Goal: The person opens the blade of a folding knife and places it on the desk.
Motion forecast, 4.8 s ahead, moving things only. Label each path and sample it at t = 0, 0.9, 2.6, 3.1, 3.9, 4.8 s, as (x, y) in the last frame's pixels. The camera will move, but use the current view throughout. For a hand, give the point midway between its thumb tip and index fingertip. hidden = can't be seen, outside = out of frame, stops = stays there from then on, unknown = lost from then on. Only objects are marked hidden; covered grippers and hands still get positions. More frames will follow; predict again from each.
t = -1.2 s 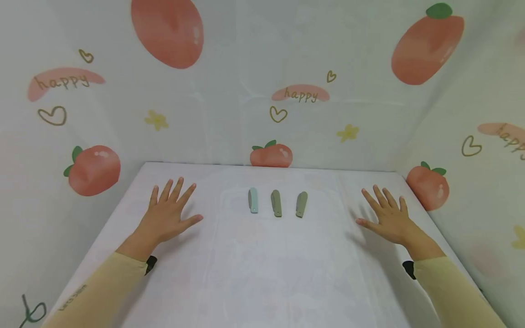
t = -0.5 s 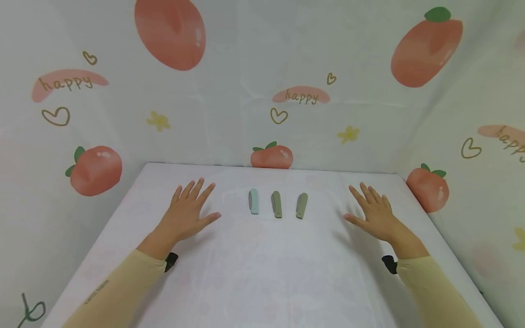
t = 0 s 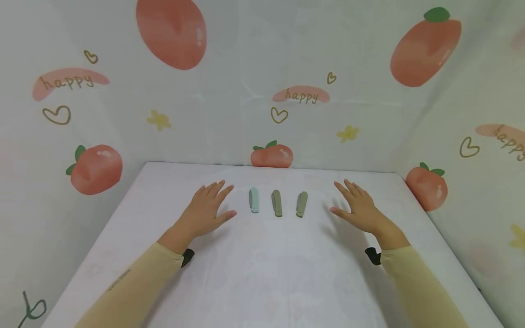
olive green folding knife: (301, 204) (301, 204) (302, 207) (302, 209) (300, 213) (300, 224)
left hand: (231, 201) (258, 200) unknown

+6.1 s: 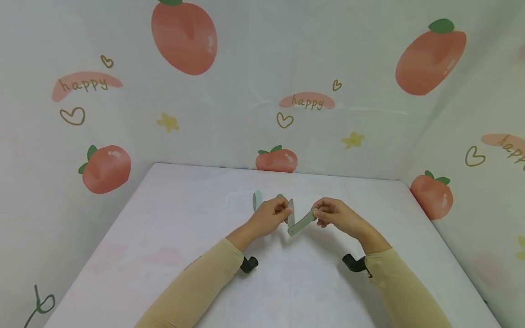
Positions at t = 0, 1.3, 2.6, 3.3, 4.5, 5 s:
olive green folding knife: (300, 224) (301, 220) (301, 224) (304, 205) (302, 195) (302, 209)
left hand: (288, 213) (281, 209) (277, 219) (274, 205) (273, 198) (272, 210)
right hand: (312, 214) (313, 213) (312, 215) (318, 199) (320, 193) (320, 209)

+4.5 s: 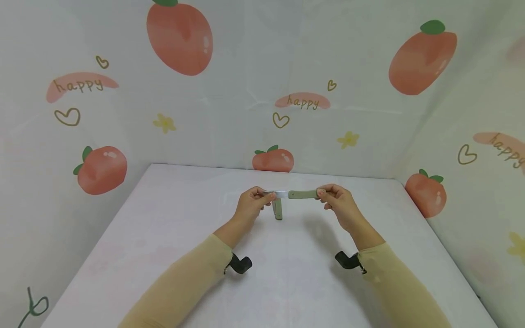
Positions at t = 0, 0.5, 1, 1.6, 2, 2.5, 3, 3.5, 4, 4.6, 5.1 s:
olive green folding knife: (299, 194) (298, 208) (299, 215) (308, 218) (317, 224) (321, 232) stops
left hand: (270, 197) (269, 209) (269, 216) (272, 213) (271, 206) (269, 199) (271, 198) (273, 201) (274, 207) (275, 210) (275, 212)
right hand: (316, 192) (316, 208) (318, 217) (328, 220) (336, 226) (339, 233) (338, 237) (342, 236) (339, 227) (327, 219) (317, 205)

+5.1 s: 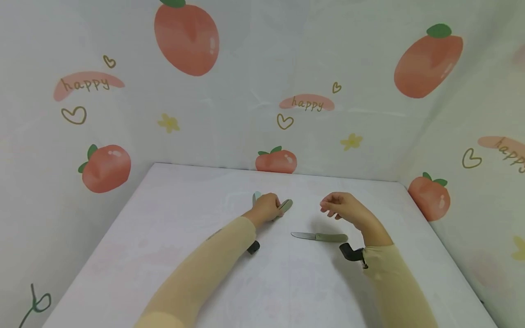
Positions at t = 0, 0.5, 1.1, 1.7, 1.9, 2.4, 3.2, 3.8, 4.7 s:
olive green folding knife: (285, 208) (287, 209) (290, 208) (292, 217) (290, 220) (285, 227) (283, 218) (284, 210) (286, 215)
left hand: (279, 213) (279, 215) (285, 214) (288, 222) (287, 225) (282, 225) (270, 212) (262, 203) (260, 206)
right hand: (320, 206) (309, 200) (299, 201) (294, 208) (291, 210) (285, 211) (290, 202) (298, 203) (297, 207)

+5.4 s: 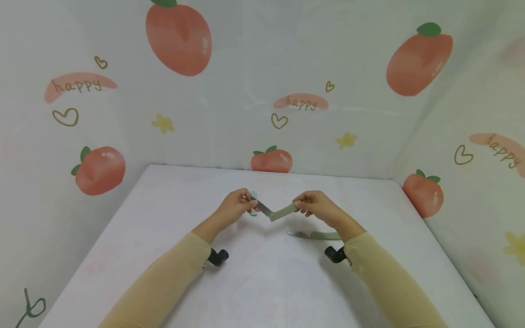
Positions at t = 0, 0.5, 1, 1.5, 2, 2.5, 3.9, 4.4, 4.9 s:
olive green folding knife: (281, 212) (278, 201) (277, 194) (276, 198) (276, 206) (279, 213) (278, 221) (277, 221) (273, 223)
left hand: (252, 205) (248, 198) (246, 194) (247, 198) (246, 206) (247, 214) (243, 206) (245, 198) (249, 200)
right hand: (293, 205) (295, 197) (295, 193) (293, 198) (293, 208) (296, 213) (297, 221) (298, 224) (298, 218)

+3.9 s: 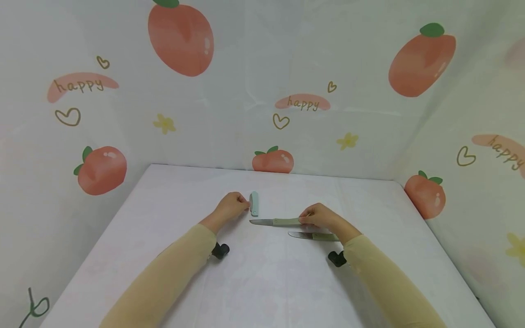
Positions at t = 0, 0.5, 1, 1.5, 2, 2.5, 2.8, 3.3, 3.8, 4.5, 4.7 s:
light mint folding knife: (254, 204) (254, 204) (255, 204) (251, 203) (248, 204) (249, 201) (251, 202) (257, 207) (258, 213) (254, 227) (254, 229)
left hand: (245, 207) (247, 199) (250, 201) (248, 205) (244, 205) (246, 202) (248, 203) (254, 210) (256, 215) (252, 222) (252, 223)
right hand: (298, 222) (299, 224) (299, 219) (298, 215) (292, 211) (279, 206) (272, 203) (265, 201) (260, 203) (254, 212) (254, 212)

